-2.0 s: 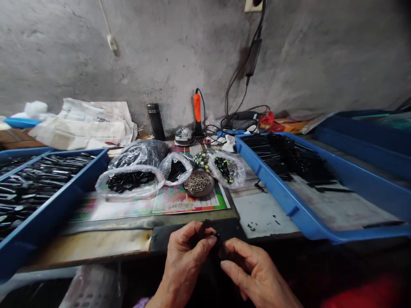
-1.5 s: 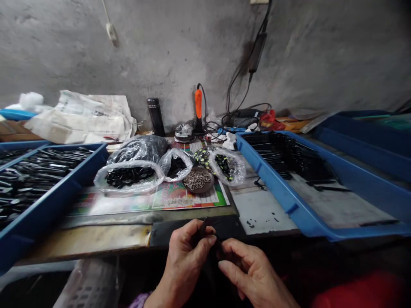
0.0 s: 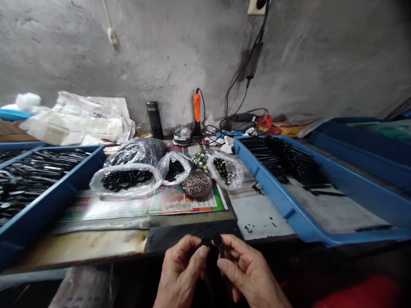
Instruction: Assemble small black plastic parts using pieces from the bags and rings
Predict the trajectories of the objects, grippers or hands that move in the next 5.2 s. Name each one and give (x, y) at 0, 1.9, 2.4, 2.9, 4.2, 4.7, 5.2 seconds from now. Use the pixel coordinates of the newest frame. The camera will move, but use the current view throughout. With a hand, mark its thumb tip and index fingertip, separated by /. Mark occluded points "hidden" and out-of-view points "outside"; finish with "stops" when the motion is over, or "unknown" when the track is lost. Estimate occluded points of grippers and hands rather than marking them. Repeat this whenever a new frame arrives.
black plastic body piece: (206, 246) hidden hidden (207, 254) (165, 229) hidden hidden
right hand: (212, 255)/(206, 244) (215, 252)/(218, 260) unknown

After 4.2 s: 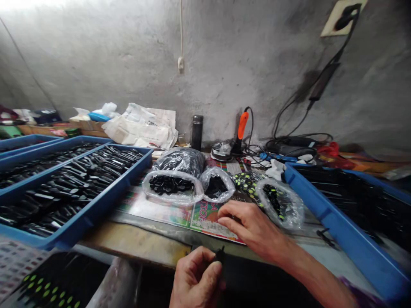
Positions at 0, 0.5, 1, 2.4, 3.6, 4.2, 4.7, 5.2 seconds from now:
black plastic body piece: (220, 257) hidden hidden (252, 303) outside outside (267, 304) (241, 272)
small black plastic lever: hidden hidden hidden (262, 280) (274, 304) (275, 294) (276, 287) (248, 258)
right hand: (219, 216)/(220, 225) (182, 190)/(183, 189) (181, 195)/(183, 195) (260, 276)/(253, 279) (270, 297)/outside (265, 291)/outside (268, 283)/(264, 293) (256, 228)/(246, 219)

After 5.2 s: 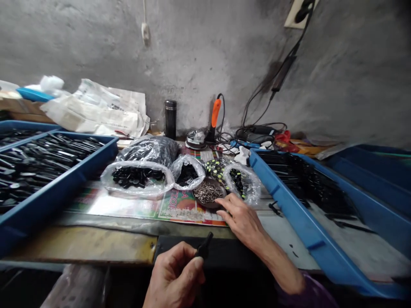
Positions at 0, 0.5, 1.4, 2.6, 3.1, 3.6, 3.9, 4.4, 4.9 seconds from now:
black plastic body piece: (202, 252) (198, 250) (207, 257) (208, 256) (211, 258) (218, 272) (215, 266) (212, 266) (217, 270)
small black plastic lever: (209, 239) (205, 236) (214, 243) (215, 243) (218, 244) (220, 247) (221, 249) (221, 250) hidden
tiny metal pin: hidden hidden (210, 263) hidden hidden (218, 272) (215, 266) (216, 267) (218, 269)
left hand: (208, 253)/(198, 270) (203, 249)/(195, 265) (214, 260)/(206, 273) (219, 265)/(214, 281) (219, 265)/(212, 281) (225, 278)/(216, 291) (223, 272)/(213, 284) (223, 274)/(213, 289) (224, 276)/(214, 287)
right hand: (221, 209)/(213, 202) (217, 207)/(212, 206) (214, 263)/(216, 272) (205, 259)/(211, 266) (211, 253)/(210, 258) (219, 246)/(217, 266) (216, 252)/(210, 257) (212, 260)/(210, 260) (217, 246)/(215, 264)

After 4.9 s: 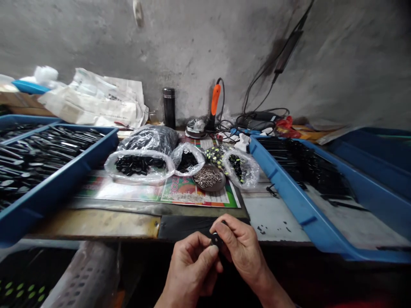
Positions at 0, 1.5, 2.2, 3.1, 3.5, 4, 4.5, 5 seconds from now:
left hand: (221, 243)/(213, 255) (221, 246)/(212, 256) (223, 247)/(214, 260) (222, 248)/(213, 258) (222, 250)/(213, 265) stops
right hand: (215, 221)/(214, 237) (217, 225)/(212, 239) (213, 239)/(212, 238) (218, 230)/(213, 238) (215, 246)/(213, 243) (212, 242)/(214, 244) stops

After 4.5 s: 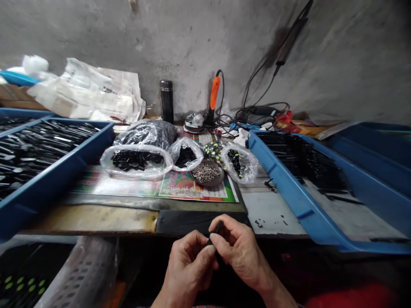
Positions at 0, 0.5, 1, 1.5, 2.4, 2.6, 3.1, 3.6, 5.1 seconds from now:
black plastic body piece: (211, 238) (210, 239) (215, 242) (212, 238) (217, 242) (213, 237) (213, 238) (221, 246) hidden
left hand: (220, 243)/(210, 256) (221, 243)/(211, 256) (220, 245)/(212, 257) (221, 243)/(211, 255) (223, 244)/(213, 256) (222, 241)/(211, 252) (222, 241)/(212, 254) (225, 248)/(217, 261) unknown
right hand: (210, 236)/(211, 237) (211, 236)/(212, 236) (217, 222)/(216, 239) (212, 239)/(212, 238) (218, 223)/(214, 237) (214, 230)/(211, 231) (213, 238)/(212, 236) (220, 226)/(218, 243) unknown

